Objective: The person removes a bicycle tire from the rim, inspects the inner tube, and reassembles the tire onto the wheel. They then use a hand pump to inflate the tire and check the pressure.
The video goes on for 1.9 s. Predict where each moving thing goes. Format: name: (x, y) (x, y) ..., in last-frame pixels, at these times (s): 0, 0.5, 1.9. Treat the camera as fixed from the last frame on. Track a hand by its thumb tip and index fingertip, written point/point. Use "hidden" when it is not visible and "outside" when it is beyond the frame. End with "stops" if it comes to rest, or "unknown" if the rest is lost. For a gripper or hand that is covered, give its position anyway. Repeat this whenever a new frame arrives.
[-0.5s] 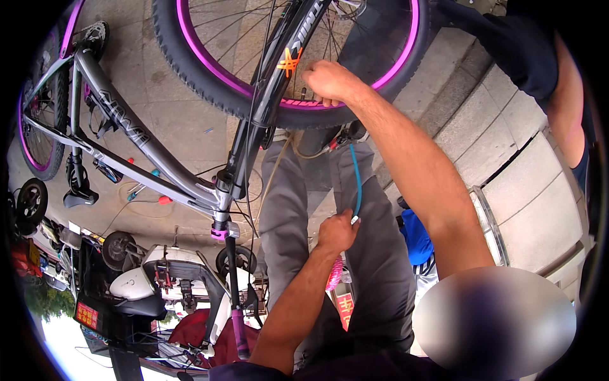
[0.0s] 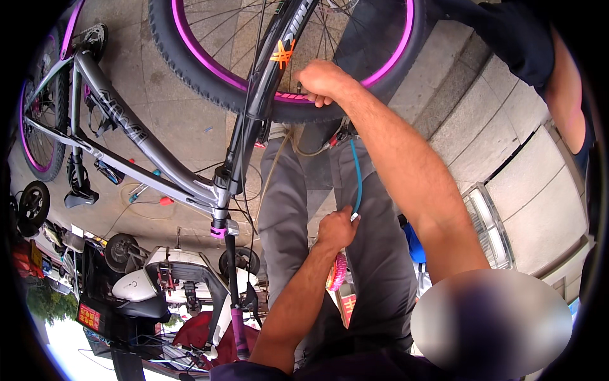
blue air hose with inflator nozzle: (359, 175) (360, 176) (346, 357)
left hand: (357, 217)/(347, 217) (356, 219)/(347, 217) (345, 366)/(335, 364)
right hand: (298, 74)/(308, 90) (304, 68)/(310, 88) (350, 290)/(357, 276)

